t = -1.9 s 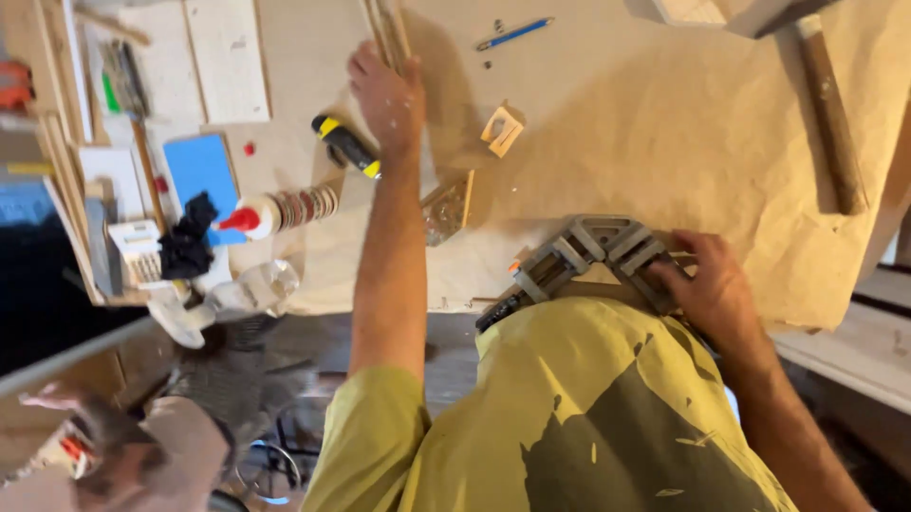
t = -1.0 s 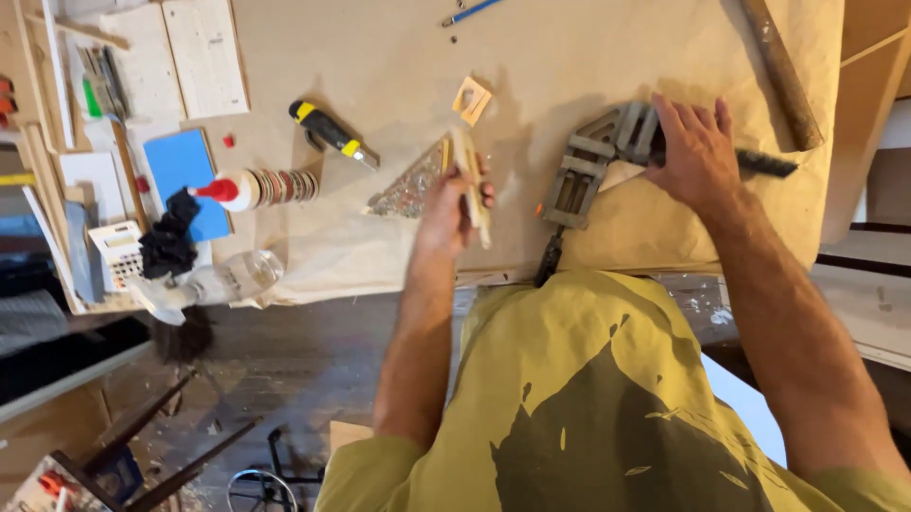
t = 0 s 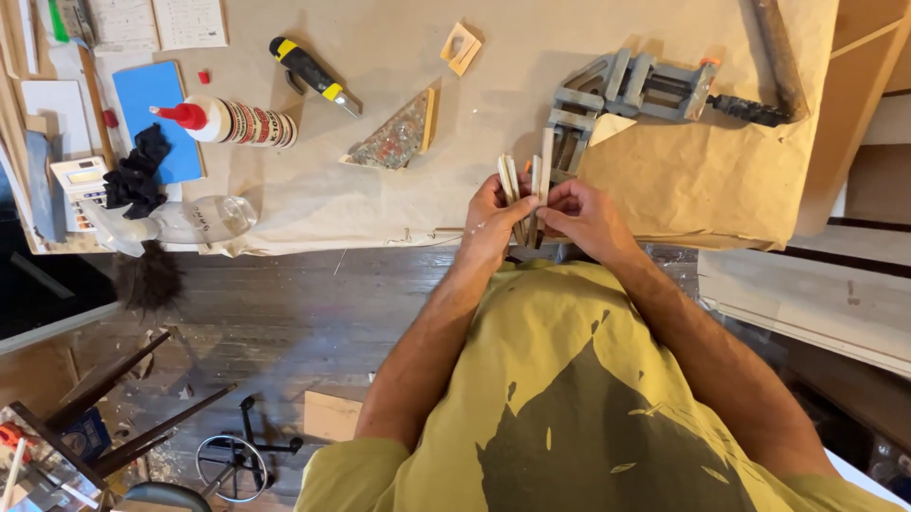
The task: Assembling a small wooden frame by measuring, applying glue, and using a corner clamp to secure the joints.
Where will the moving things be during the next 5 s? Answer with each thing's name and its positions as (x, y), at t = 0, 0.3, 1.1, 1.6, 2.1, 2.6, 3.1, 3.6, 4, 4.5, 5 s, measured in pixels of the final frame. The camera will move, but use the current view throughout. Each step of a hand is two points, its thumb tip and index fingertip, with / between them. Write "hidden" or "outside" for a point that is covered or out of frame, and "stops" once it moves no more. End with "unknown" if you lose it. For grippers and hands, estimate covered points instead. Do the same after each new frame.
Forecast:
thin mitred wooden strip: (535, 182) (526, 193) (513, 162) (527, 173) (529, 175) (526, 176) (528, 177) (436, 180) (424, 194) (409, 196) (409, 190)
thin mitred wooden strip: (547, 168) (547, 172) (562, 166) (539, 175) (540, 178) (536, 179) (538, 180) (504, 154) (493, 128) (499, 147) (499, 147)
thin mitred wooden strip: (503, 179) (495, 176) (459, 165) stops
thin mitred wooden strip: (511, 178) (503, 175) (469, 147) (469, 147) (469, 147) (469, 147) (469, 147) (469, 147) (469, 147) (448, 176) (428, 198)
left hand: (535, 196)/(524, 175) (523, 190)/(513, 171) (526, 157)/(509, 146) (546, 168)/(520, 125) (537, 166)/(526, 123) (536, 165)/(526, 124) (538, 168)/(529, 127) (430, 167)/(412, 134) (424, 184)/(407, 150) (411, 187)/(402, 150) (410, 179)/(398, 145)
right hand: (538, 213)/(547, 201) (541, 217)/(553, 206) (563, 204)/(569, 198) (544, 218)/(548, 185) (541, 215)/(546, 183) (541, 216)/(546, 183) (541, 218)/(547, 186) (506, 186)/(513, 160) (467, 173)/(483, 168) (465, 165)/(451, 169) (421, 211)/(433, 185)

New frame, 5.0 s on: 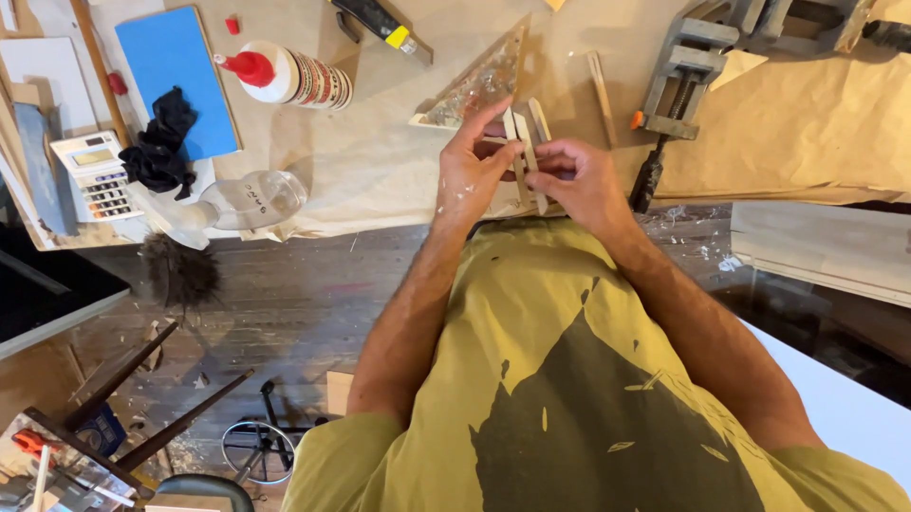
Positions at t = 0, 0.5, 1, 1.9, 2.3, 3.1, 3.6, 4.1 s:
thin mitred wooden strip: (515, 154) (513, 171) (514, 181) (500, 180) (501, 179) (526, 194) (535, 192) (538, 179)
thin mitred wooden strip: (541, 122) (541, 122) (541, 122) (540, 134) (530, 163) (536, 191) (544, 190) (548, 176)
thin mitred wooden strip: (531, 162) (524, 173) (524, 181) (591, 113) stops
left hand: (517, 140)/(503, 100) (519, 157)/(505, 116) (515, 165)/(504, 128) (500, 164)/(487, 127) (503, 163)/(490, 126) (530, 177)/(523, 139) (540, 173)/(532, 138) (546, 161)/(536, 122)
right hand: (528, 178)/(537, 146) (520, 189)/(530, 160) (518, 198)/(528, 172) (546, 163)/(566, 163) (526, 188)/(535, 177) (532, 206)/(544, 209) (540, 207)/(554, 209) (545, 193)/(555, 182)

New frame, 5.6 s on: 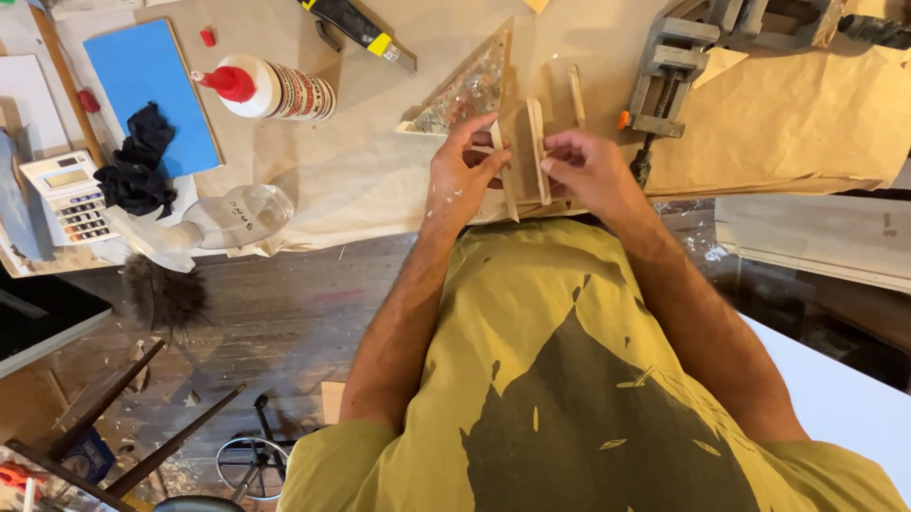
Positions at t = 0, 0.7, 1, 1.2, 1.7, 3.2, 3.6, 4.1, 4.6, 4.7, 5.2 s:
thin mitred wooden strip: (504, 171) (521, 178) (528, 191) (531, 199) (543, 209) (505, 179) (515, 167) (528, 151) stops
thin mitred wooden strip: (539, 151) (531, 182) (537, 195) (542, 203) (553, 214) (565, 171) (572, 183) (582, 201) (434, 195) (401, 209) (292, 253)
left hand: (500, 152)/(490, 114) (522, 159)/(511, 121) (533, 177)/(523, 138) (540, 186)/(528, 147) (553, 195)/(544, 159) (518, 167)/(509, 131) (553, 174)/(568, 157) (563, 219)/(562, 189) (440, 223)/(438, 204) (405, 235)/(405, 216) (291, 259)/(300, 250)
right hand: (542, 167)/(543, 148) (531, 191)/(530, 174) (536, 205)/(538, 190) (542, 214)/(540, 198) (551, 225)/(552, 208) (560, 181)/(571, 162) (564, 189)/(566, 186) (581, 207)/(589, 207) (444, 153)/(451, 153) (384, 135)/(388, 126) (265, 57)/(246, 87)

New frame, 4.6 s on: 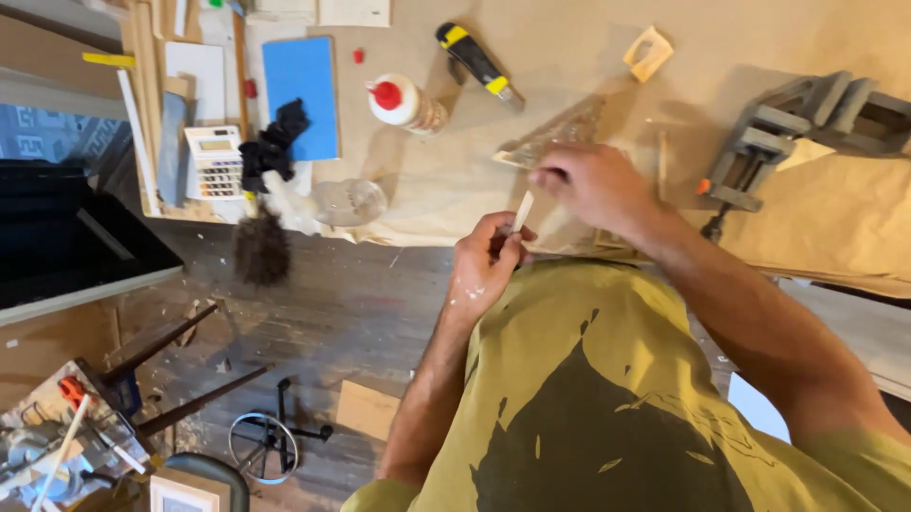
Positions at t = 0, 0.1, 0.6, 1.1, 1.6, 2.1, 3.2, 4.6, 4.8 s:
white glue bottle with red nozzle: (406, 105) (406, 105) (388, 112) (720, 162) (840, 242) (855, 217) (851, 228) outside outside
thin mitred wooden strip: (521, 216) (490, 222) (391, 239) (499, 213) (586, 233) (600, 249) (609, 262) (631, 253) (635, 229)
left hand: (520, 241)/(523, 225) (488, 245)/(493, 229) (390, 243)/(399, 238) (479, 220)/(503, 213) (563, 239)/(586, 226) (577, 256)/(604, 242) (585, 271)/(611, 259) (623, 273)/(621, 258) (623, 242)/(627, 230)
right hand: (536, 183)/(542, 185) (488, 159)/(490, 153) (410, 81)/(384, 101) (736, 178)/(745, 108) (815, 251)/outside (820, 238)/outside (825, 230)/outside (788, 13)/(734, 31) (752, 122)/(783, 98)

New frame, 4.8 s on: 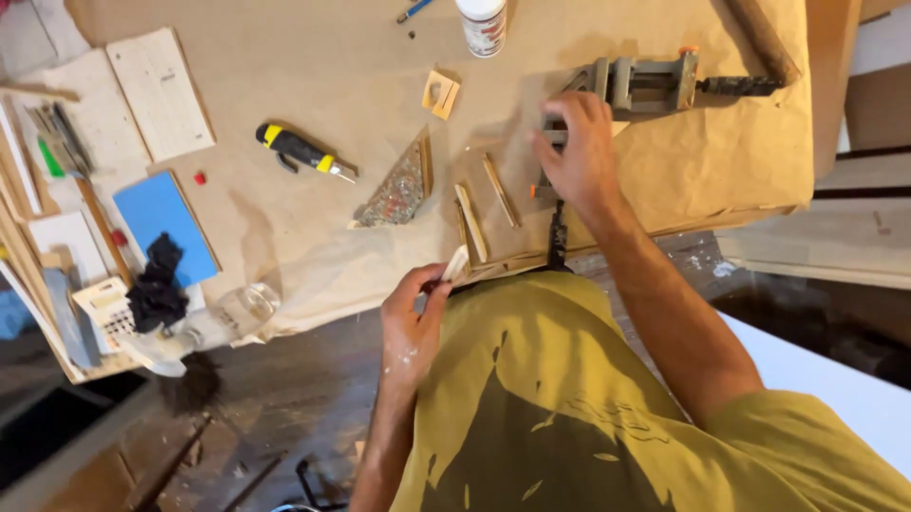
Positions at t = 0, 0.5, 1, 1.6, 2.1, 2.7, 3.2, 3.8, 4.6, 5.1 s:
grey metal corner clamp: (595, 85) (595, 85) (595, 85) (595, 85) (595, 85) (586, 114) (581, 125) (582, 127) (590, 127) (590, 127)
thin mitred wooden strip: (500, 189) (500, 189) (500, 189) (500, 189) (500, 189) (500, 189) (500, 189) (500, 189) (510, 181) (556, 157)
thin mitred wooden strip: (453, 267) (544, 193) (600, 90) (616, 93) (597, 98) (597, 100) (595, 106) (595, 108) (593, 99) (593, 99)
left hand: (444, 284)/(447, 271) (529, 177)/(544, 175) (595, 83)/(592, 94) (609, 69)/(619, 71) (605, 57)/(594, 50) (604, 60)/(598, 53) (597, 71)/(596, 62) (596, 66)/(583, 57) (492, 177)/(503, 174) (532, 169)/(533, 162)
right hand: (528, 132)/(541, 105) (568, 196)/(588, 163) (664, 236)/(663, 233) (670, 205)/(669, 204) (806, 49)/(756, 91) (719, 87)/(732, 60) (624, 131)/(617, 71) (618, 139)/(617, 74) (638, 235)/(640, 231) (606, 260)/(605, 261)

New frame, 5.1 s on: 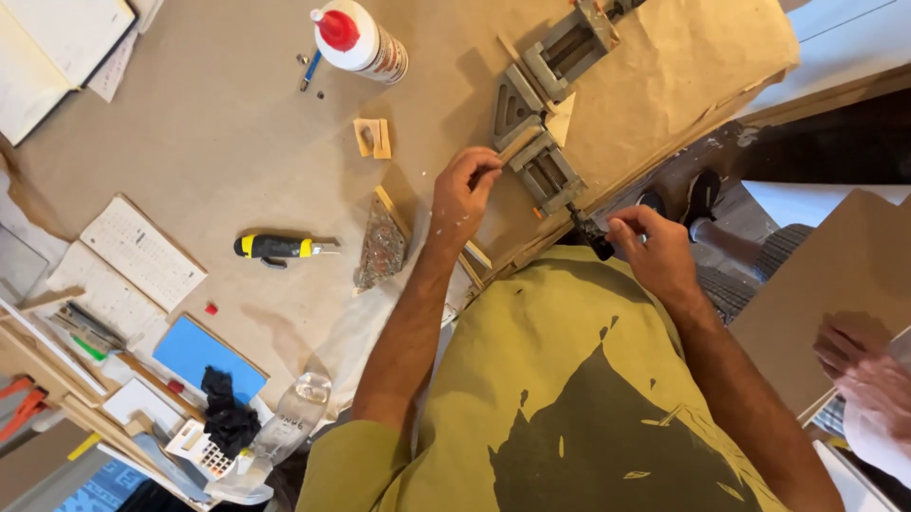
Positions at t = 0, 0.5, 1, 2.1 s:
thin mitred wooden strip: (515, 146) (521, 142) (529, 137) (531, 132)
left hand: (497, 170)/(495, 162) (504, 160)/(500, 158) (501, 163)/(506, 155) (496, 162)/(512, 147)
right hand: (611, 221)/(611, 222) (608, 229)/(611, 227) (589, 263)/(607, 230) (601, 228)/(584, 239)

